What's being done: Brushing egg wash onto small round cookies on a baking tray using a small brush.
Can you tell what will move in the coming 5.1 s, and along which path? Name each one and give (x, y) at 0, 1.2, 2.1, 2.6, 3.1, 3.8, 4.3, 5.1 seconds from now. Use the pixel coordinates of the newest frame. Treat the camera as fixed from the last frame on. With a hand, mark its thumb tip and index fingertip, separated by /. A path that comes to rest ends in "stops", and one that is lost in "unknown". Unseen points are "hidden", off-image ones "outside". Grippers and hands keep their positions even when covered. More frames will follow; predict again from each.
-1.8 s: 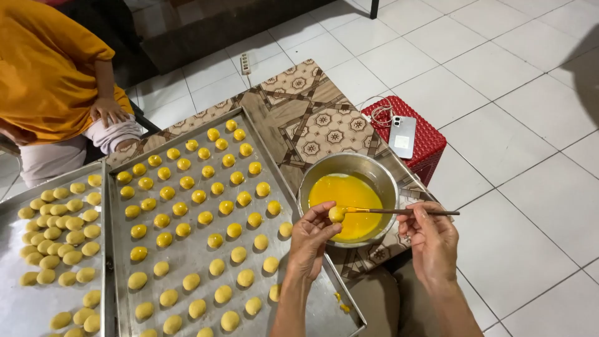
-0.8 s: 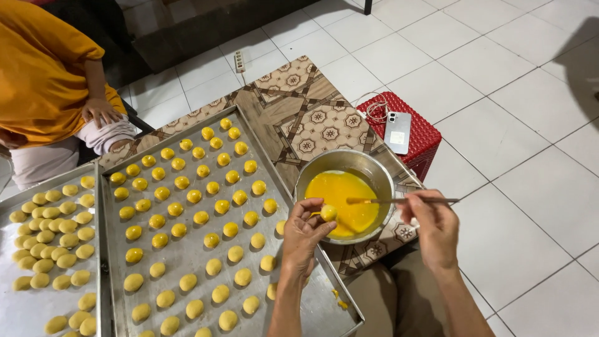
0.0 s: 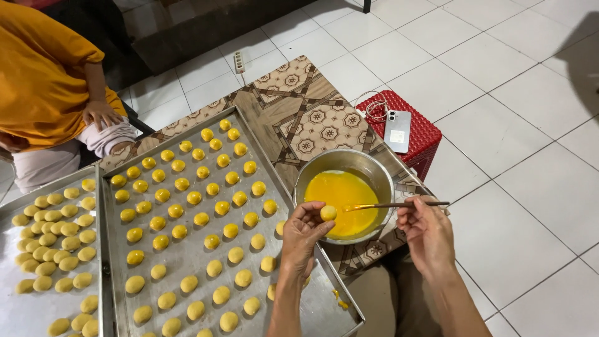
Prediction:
small brown-handled brush: (397, 205) (399, 196) (398, 197) (400, 200) (400, 201) (402, 208) (408, 206) (380, 197)
round yellow cookie: (328, 213) (330, 213) (335, 218) (334, 218) (335, 219) (331, 215) (203, 232) (193, 248)
left hand: (333, 224)/(322, 205) (330, 223)/(322, 203) (333, 227)/(325, 204) (330, 227)/(325, 203) (332, 228)/(327, 205) (330, 224)/(324, 206) (211, 239)/(196, 229) (197, 252)/(188, 244)
right hand: (415, 202)/(408, 202) (417, 191)/(409, 192) (413, 189)/(405, 191) (418, 194)/(411, 195) (418, 198)/(410, 197) (419, 205)/(414, 203) (420, 198)/(417, 202) (384, 198)/(382, 192)

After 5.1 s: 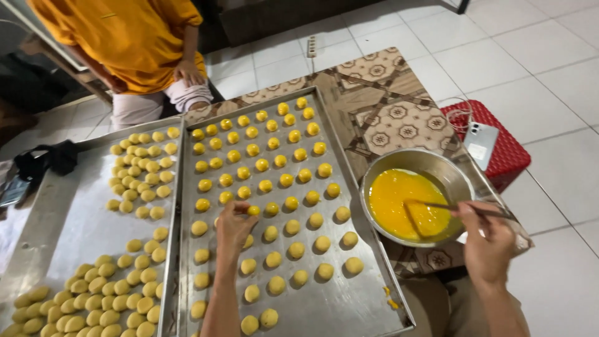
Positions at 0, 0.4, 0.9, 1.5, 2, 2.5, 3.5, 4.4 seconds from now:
small brown-handled brush: (459, 209) (439, 211) (429, 214) (436, 220) (483, 221) (487, 222) (488, 219) (493, 221)
round yellow cookie: (222, 222) (220, 221) (218, 223) (256, 199) (397, 205) (402, 211) (408, 215) (412, 215)
left hand: (256, 217)/(249, 207) (227, 219)/(222, 205) (217, 230)/(216, 213) (263, 206)/(255, 192) (397, 217)/(395, 197) (404, 220)/(397, 202) (411, 225)/(402, 200) (411, 225)/(403, 204)
right hand: (463, 210)/(462, 203) (442, 216)/(441, 206) (432, 218)/(430, 208) (435, 222)/(431, 217) (504, 220)/(494, 220) (507, 222)/(500, 220) (510, 220)/(504, 215) (515, 221)/(506, 218)

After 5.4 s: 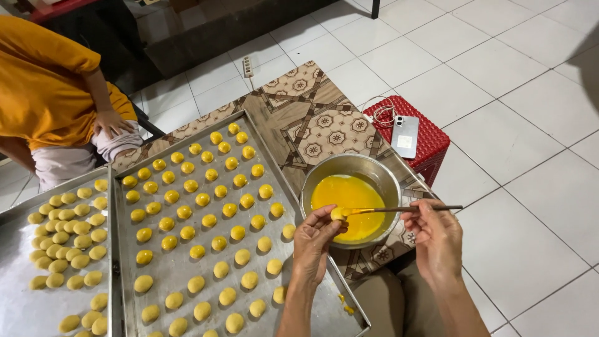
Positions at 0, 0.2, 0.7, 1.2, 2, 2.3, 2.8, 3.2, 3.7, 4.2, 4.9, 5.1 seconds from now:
small brown-handled brush: (402, 210) (402, 212) (379, 220) (407, 212) (409, 214) (408, 214) (408, 210) (406, 213) (402, 208) (402, 214) (398, 210) (403, 210)
left hand: (339, 224)/(333, 206) (337, 223)/(331, 206) (327, 220)/(322, 203) (333, 223)/(328, 209) (336, 225)/(329, 215) (337, 225)/(334, 209) (342, 230)/(335, 210) (339, 230)/(335, 212) (338, 231)/(339, 215) (334, 227)/(331, 213) stops
right hand: (421, 207)/(415, 206) (419, 210)/(411, 208) (383, 219)/(376, 223) (424, 210)/(416, 211) (426, 212)/(421, 209) (423, 211)/(417, 208) (422, 208)/(417, 204) (420, 211)/(412, 207) (415, 204)/(407, 200) (417, 211)/(410, 207) (413, 205)/(405, 204) (422, 206)/(414, 204)

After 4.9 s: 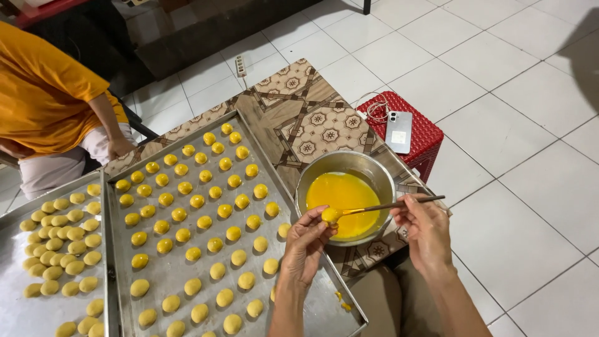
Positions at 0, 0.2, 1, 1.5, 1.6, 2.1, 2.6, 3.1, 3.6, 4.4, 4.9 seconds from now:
round yellow cookie: (330, 215) (331, 215) (330, 212) (321, 214) (321, 214) (319, 214) (316, 214) (334, 220) (332, 219) (326, 215) (324, 213)
left hand: (327, 225)/(324, 208) (328, 226)/(325, 207) (325, 221)/(322, 206) (317, 220)/(311, 204) (314, 218)/(310, 203) (314, 219)/(308, 202) (311, 219)/(304, 202) (334, 228)/(322, 204) (331, 226)/(320, 204) (323, 222)/(313, 200) (319, 220)/(310, 202)
right hand: (407, 199)/(399, 198) (416, 200)/(408, 199) (409, 211)/(405, 206) (412, 217)/(407, 212) (402, 217)/(397, 213) (405, 205)/(401, 199) (398, 203)/(388, 200) (421, 206)/(414, 206) (420, 202)/(414, 202) (410, 215)/(403, 210) (401, 216)/(397, 210)

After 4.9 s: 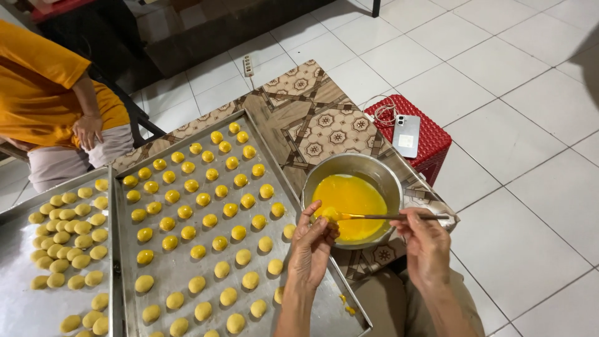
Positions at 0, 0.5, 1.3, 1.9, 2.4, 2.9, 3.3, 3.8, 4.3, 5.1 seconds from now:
small brown-handled brush: (392, 217) (400, 218) (401, 209) (399, 205) (361, 212) (386, 207) (404, 205) (414, 207) (400, 210) (408, 213)
round yellow cookie: (329, 214) (322, 212) (176, 264) stops
round yellow cookie: (144, 284) (144, 284) hidden hidden (143, 281) (143, 281) (245, 232) (336, 218) (341, 222) (344, 222)
left hand: (325, 221)/(316, 203) (317, 219)/(312, 205) (176, 265)/(161, 259) (158, 259)/(153, 254) (153, 282)/(142, 271) (152, 281)/(142, 273) (260, 237)/(242, 218) (346, 230)/(333, 203) stops
right hand: (408, 220)/(404, 214) (418, 218)/(414, 213) (417, 201)/(413, 201) (420, 193)/(413, 195) (362, 212)/(360, 209) (396, 203)/(392, 199) (418, 199)/(413, 200) (433, 201)/(425, 204) (420, 200)/(410, 204) (424, 203)/(416, 207)

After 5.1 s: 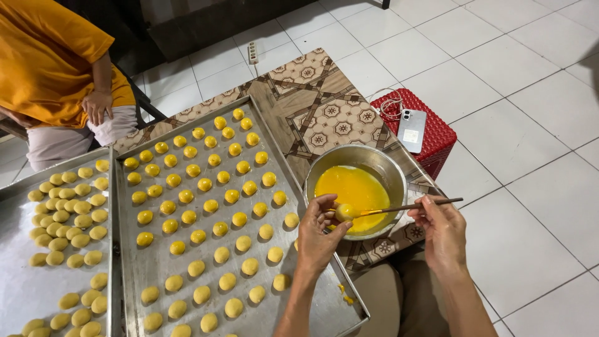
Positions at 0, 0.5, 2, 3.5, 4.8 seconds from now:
small brown-handled brush: (409, 207) (405, 195) (411, 210) (406, 213) (382, 216)
round yellow cookie: (345, 213) (350, 218) (340, 212) (336, 208) (333, 210)
left hand: (349, 225)/(333, 195) (353, 232)/(341, 197) (349, 224)/(331, 199) (339, 219)/(321, 196) (339, 221)/(318, 195)
right hand: (426, 197)/(418, 201) (422, 182)/(416, 184) (429, 207)/(425, 204) (422, 212)/(420, 208) (388, 218)/(383, 221)

